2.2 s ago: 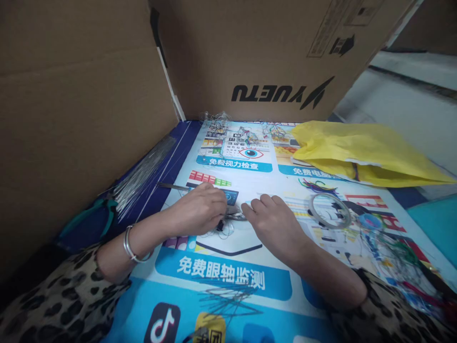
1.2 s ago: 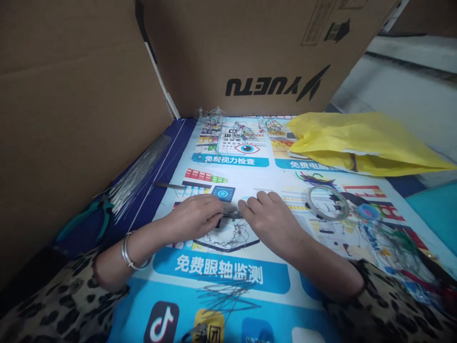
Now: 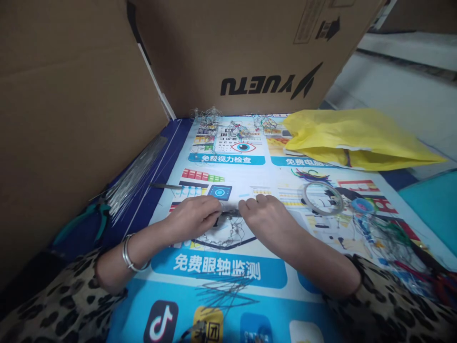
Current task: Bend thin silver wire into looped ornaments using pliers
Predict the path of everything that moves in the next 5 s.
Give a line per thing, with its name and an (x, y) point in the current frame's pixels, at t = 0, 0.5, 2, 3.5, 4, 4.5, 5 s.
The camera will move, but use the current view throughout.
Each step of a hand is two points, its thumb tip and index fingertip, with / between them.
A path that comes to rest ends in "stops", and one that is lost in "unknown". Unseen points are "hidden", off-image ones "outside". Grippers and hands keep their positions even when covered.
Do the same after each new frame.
left hand: (217, 212)/(217, 217) (214, 212)/(217, 215) (212, 214)/(216, 215) (211, 215)/(216, 220) (215, 222)/(215, 230) (213, 215)/(217, 218) (213, 216)/(217, 219)

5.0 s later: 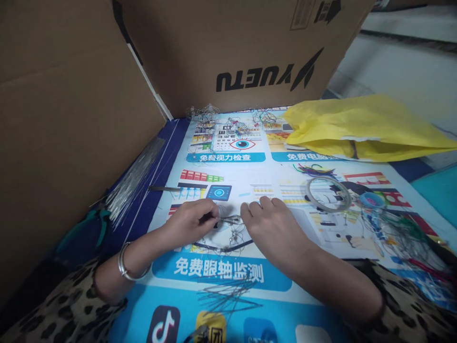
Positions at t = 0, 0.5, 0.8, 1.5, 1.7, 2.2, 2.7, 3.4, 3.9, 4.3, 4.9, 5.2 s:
yellow-handled needle-nose pliers: (239, 220) (237, 218) (238, 217) (255, 228) (256, 228) (252, 223) (249, 222) (249, 220) (256, 220) (266, 254) (260, 249) (260, 248)
looped silver wire ornament: (226, 231) (228, 233) (229, 232) (228, 232) (229, 232) (229, 234) (225, 234) (224, 237) (225, 246) (223, 255) stops
left hand: (213, 217)/(217, 220) (215, 220)/(216, 228) (215, 220)/(217, 225) (223, 226)/(225, 230) (224, 227)/(226, 232) (225, 233)/(226, 235) (221, 229)/(221, 233) (216, 234)/(212, 241) (219, 238)/(217, 242) (220, 240)/(218, 242) (219, 236)/(216, 238) (218, 233)/(213, 239)
right hand: (257, 218)/(250, 218) (257, 217)/(251, 219) (256, 215)/(250, 216) (272, 226)/(265, 225) (273, 224)/(266, 224) (267, 218)/(261, 217) (262, 213)/(255, 210) (259, 210)/(252, 208) (270, 216)/(264, 218) (276, 255)/(284, 262) (270, 252)/(281, 261) (277, 250)/(280, 260)

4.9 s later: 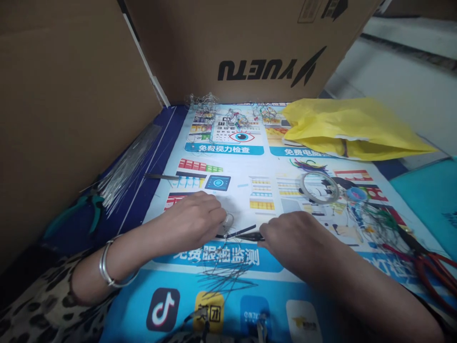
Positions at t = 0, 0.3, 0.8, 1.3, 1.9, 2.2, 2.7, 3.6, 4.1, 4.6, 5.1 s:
yellow-handled needle-nose pliers: (257, 236) (256, 235) (257, 234) (259, 229) (270, 222) (241, 223) (241, 227) (244, 225) (245, 226) (247, 226) (243, 225)
left hand: (220, 224)/(216, 226) (219, 220)/(213, 227) (220, 228)/(216, 231) (213, 221)/(213, 226) (220, 222)/(217, 225) (220, 220)/(216, 224) (219, 225)/(220, 228) (222, 222)/(223, 225) (222, 221)/(228, 222) (216, 221)/(217, 224) unknown
right hand: (267, 238)/(276, 246) (273, 237)/(275, 245) (271, 235)/(275, 240) (281, 230)/(277, 238) (274, 221)/(281, 226) (257, 221)/(254, 226) (260, 227)/(255, 231) (260, 222)/(258, 228) (260, 224)/(259, 230) (262, 222)/(261, 229) (259, 220)/(257, 226)

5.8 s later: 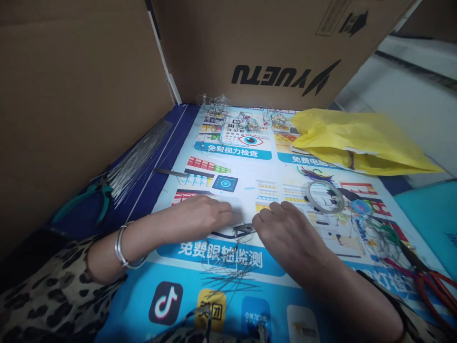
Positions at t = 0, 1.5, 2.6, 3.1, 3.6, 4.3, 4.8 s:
yellow-handled needle-nose pliers: (250, 229) (244, 223) (239, 220) (247, 219) (242, 222) (238, 220) (247, 216)
left hand: (220, 218)/(227, 224) (218, 218)/(221, 224) (215, 218)/(218, 225) (213, 216)/(219, 223) (217, 219)/(216, 230) (218, 217)/(214, 226) (212, 214)/(215, 219)
right hand: (269, 226)/(266, 233) (257, 217)/(255, 222) (251, 217)/(251, 222) (260, 212)/(258, 220) (253, 213)/(253, 222) (254, 217)/(252, 223) (257, 217)/(257, 218)

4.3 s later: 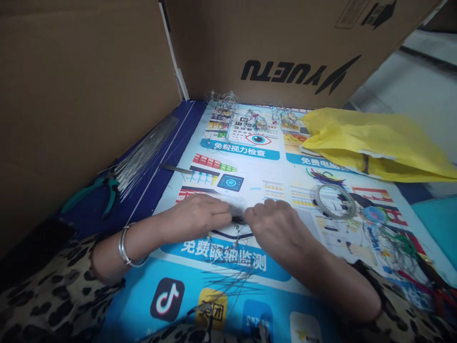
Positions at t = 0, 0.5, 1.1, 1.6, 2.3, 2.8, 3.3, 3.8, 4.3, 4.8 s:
yellow-handled needle-nose pliers: (243, 220) (252, 217) (266, 193) (245, 215) (244, 220) (242, 222) (242, 222) (247, 213) stops
looped silver wire ornament: (232, 242) (231, 238) (230, 238) (229, 239) (229, 242) (229, 243) (229, 242) (234, 233) stops
left hand: (223, 216)/(218, 225) (216, 212)/(220, 218) (219, 216)/(218, 221) (218, 219)/(218, 222) (213, 216)/(221, 225) (216, 217)/(222, 226) (216, 218)/(221, 224) (221, 208)/(233, 204) (224, 210)/(229, 212) (225, 208)/(228, 212)
right hand: (260, 218)/(257, 224) (263, 218)/(262, 220) (257, 196)/(250, 192) (245, 221)/(251, 215) (245, 223)/(252, 219) (246, 220)/(251, 221) (248, 221)/(252, 224) (249, 218)/(257, 215) stops

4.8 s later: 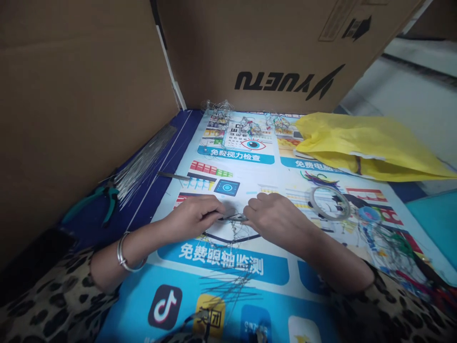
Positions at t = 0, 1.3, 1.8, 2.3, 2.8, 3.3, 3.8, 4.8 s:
yellow-handled needle-nose pliers: (243, 217) (263, 202) stops
looped silver wire ornament: (230, 237) (230, 233) (230, 234) (229, 234) (227, 229) (221, 227) (217, 222) (221, 222)
left hand: (221, 214)/(224, 217) (218, 214)/(223, 217) (221, 214)/(225, 216) (220, 213)/(224, 216) (222, 214)/(225, 218) (222, 213)/(225, 215) (199, 215)/(211, 217) (213, 230)/(217, 230)
right hand: (245, 222)/(252, 219) (241, 243)/(236, 226) (246, 242)/(230, 227) (246, 242)/(232, 228) (230, 234)/(230, 228) (230, 237)/(227, 228) (231, 236)/(227, 229) (232, 232)/(228, 231)

